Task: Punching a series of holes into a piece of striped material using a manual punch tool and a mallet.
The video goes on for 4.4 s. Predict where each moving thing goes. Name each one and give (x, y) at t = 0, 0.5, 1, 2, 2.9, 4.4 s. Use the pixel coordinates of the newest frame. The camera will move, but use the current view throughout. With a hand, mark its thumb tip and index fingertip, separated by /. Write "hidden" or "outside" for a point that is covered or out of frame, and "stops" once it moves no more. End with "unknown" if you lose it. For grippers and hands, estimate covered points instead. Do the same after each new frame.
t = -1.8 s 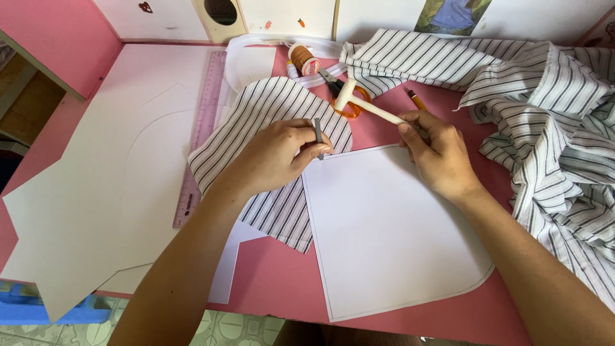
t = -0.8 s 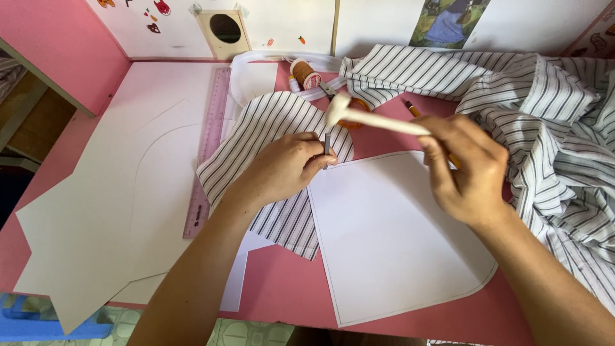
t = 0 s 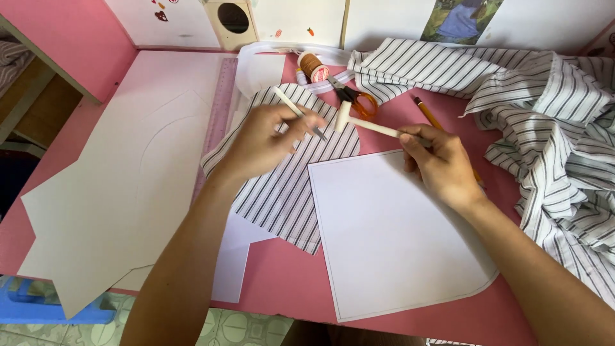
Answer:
small cream wooden mallet: (373, 127) (372, 128) (372, 128) (396, 104) (385, 116) (380, 120)
slim metal punch tool: (301, 114) (318, 139) (321, 141) (331, 145) (332, 145) (319, 137)
left hand: (315, 121)/(322, 124) (328, 145)/(334, 147) (331, 148)/(336, 150) (337, 154)/(337, 159) (337, 156)/(337, 161) (330, 142)/(337, 146)
right hand: (405, 136)/(394, 139) (402, 138)/(392, 144) (403, 137)/(392, 140) (445, 127)/(440, 116) (440, 135)/(433, 118) (412, 131)/(401, 129)

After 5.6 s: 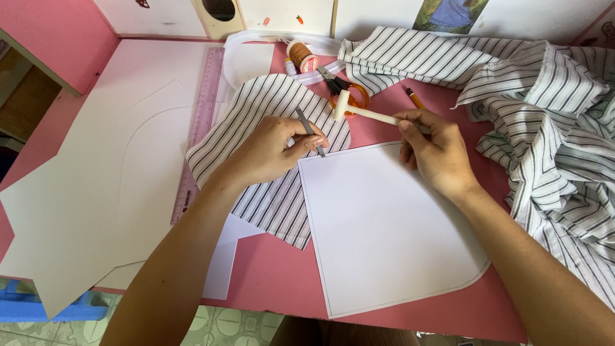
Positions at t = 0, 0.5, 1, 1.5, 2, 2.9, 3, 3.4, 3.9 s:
small cream wooden mallet: (371, 114) (371, 115) (368, 116) (391, 100) (395, 95) (370, 123) stops
slim metal punch tool: (310, 133) (312, 132) (320, 133) (333, 133) (329, 135) (300, 114) (303, 116) (313, 130) (312, 130)
left hand: (321, 139)/(326, 141) (322, 140)/(327, 140) (327, 143)/(329, 144) (337, 148)/(317, 154) (332, 147)/(328, 153) (312, 121)/(317, 123) (316, 126)/(320, 125) (325, 139)/(328, 137) (324, 139)/(329, 137)
right hand: (403, 124)/(391, 122) (404, 124)/(392, 122) (401, 124)/(390, 124) (433, 113)/(422, 96) (438, 120)/(436, 95) (398, 133)/(392, 121) stops

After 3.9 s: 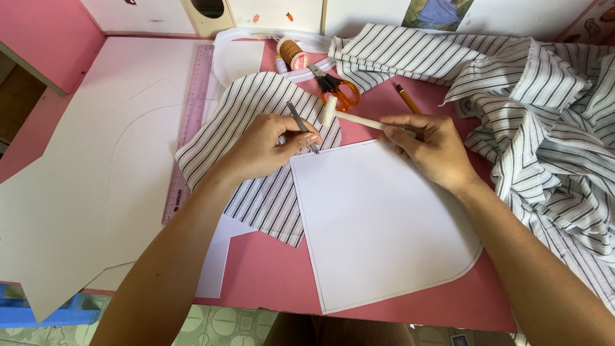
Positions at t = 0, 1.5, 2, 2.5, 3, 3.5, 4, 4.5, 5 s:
small cream wooden mallet: (360, 120) (376, 100) (367, 102) (383, 88) (357, 119) stops
slim metal punch tool: (303, 128) (317, 129) (316, 132) (317, 132) (296, 115) (305, 125) stops
left hand: (315, 136)/(320, 134) (324, 141)/(301, 152) (318, 143)/(311, 155) (320, 144)/(312, 153) (305, 117)/(311, 122) (319, 132)/(323, 133) stops
right hand: (390, 133)/(382, 120) (412, 123)/(409, 100) (398, 125)/(400, 105) (411, 116)/(412, 95) (382, 133)/(379, 118) (381, 134)/(377, 121) stops

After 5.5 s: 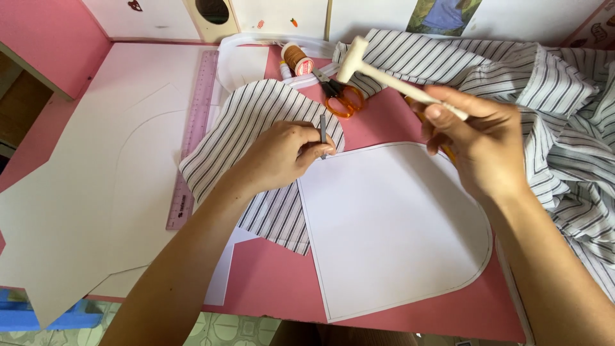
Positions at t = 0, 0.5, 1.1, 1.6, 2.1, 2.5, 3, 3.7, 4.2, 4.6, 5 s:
small cream wooden mallet: (394, 83) (393, 103) (385, 119) (382, 100) (371, 117) (369, 118) (370, 116) (385, 119) (390, 125) (383, 128) (381, 108)
slim metal punch tool: (323, 136) (327, 136) (329, 140) (326, 139) (311, 128) (316, 132) (325, 136) (329, 141) (330, 139) (330, 142) (325, 139)
left hand: (329, 147)/(330, 154) (333, 151)/(330, 155) (334, 152)/(331, 156) (331, 152)/(324, 157) (322, 136)/(324, 138) (326, 143)/(329, 143) (332, 147)/(335, 147) (336, 151)/(336, 156) (336, 152)/(331, 156) (336, 151)/(336, 155) (332, 150)/(331, 154)
right hand: (430, 111)/(425, 92) (436, 128)/(427, 100) (423, 138)/(421, 115) (409, 118)/(413, 106) (392, 121)/(395, 115) (390, 125)/(392, 117) (392, 123)/(394, 115) (426, 135)/(420, 121) (424, 139)/(422, 124) (428, 142)/(425, 122) (413, 123)/(416, 107)

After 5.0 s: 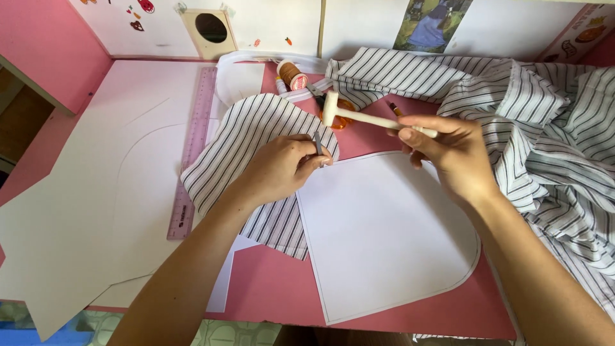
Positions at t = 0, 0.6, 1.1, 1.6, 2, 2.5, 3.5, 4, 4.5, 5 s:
small cream wooden mallet: (370, 119) (361, 130) (360, 131) (372, 96) (370, 127) (376, 130) (388, 115) (381, 115) (370, 113) (361, 120)
slim metal punch tool: (319, 149) (307, 139) (310, 148) (316, 151) (318, 151) (321, 151) (319, 152) (320, 153) (308, 142) (312, 147)
right hand: (401, 133)/(403, 119) (389, 134)/(383, 128) (389, 135)/(382, 129) (411, 130)/(396, 108) (411, 145)/(389, 137) (421, 151)/(413, 129) (439, 131)/(424, 121) (426, 129)/(415, 119) (401, 127)/(390, 130) (394, 134)/(383, 135)

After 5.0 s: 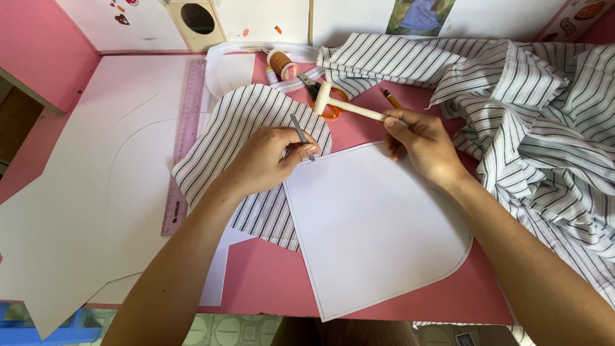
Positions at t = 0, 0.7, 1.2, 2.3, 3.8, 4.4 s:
small cream wooden mallet: (354, 109) (354, 110) (377, 93) (342, 126) (365, 103) (353, 115)
slim metal punch tool: (303, 137) (311, 139) (314, 140) (277, 110) (283, 106) hidden
left hand: (314, 145)/(317, 147) (317, 149)/(320, 149) (322, 150)/(320, 157) (291, 120)/(297, 128) (287, 118)/(306, 141) (310, 119)/(327, 109)
right hand: (387, 122)/(376, 123) (386, 121)/(375, 124) (414, 115)/(410, 100) (370, 132)/(371, 128) (412, 116)/(414, 110) (377, 128)/(386, 126)

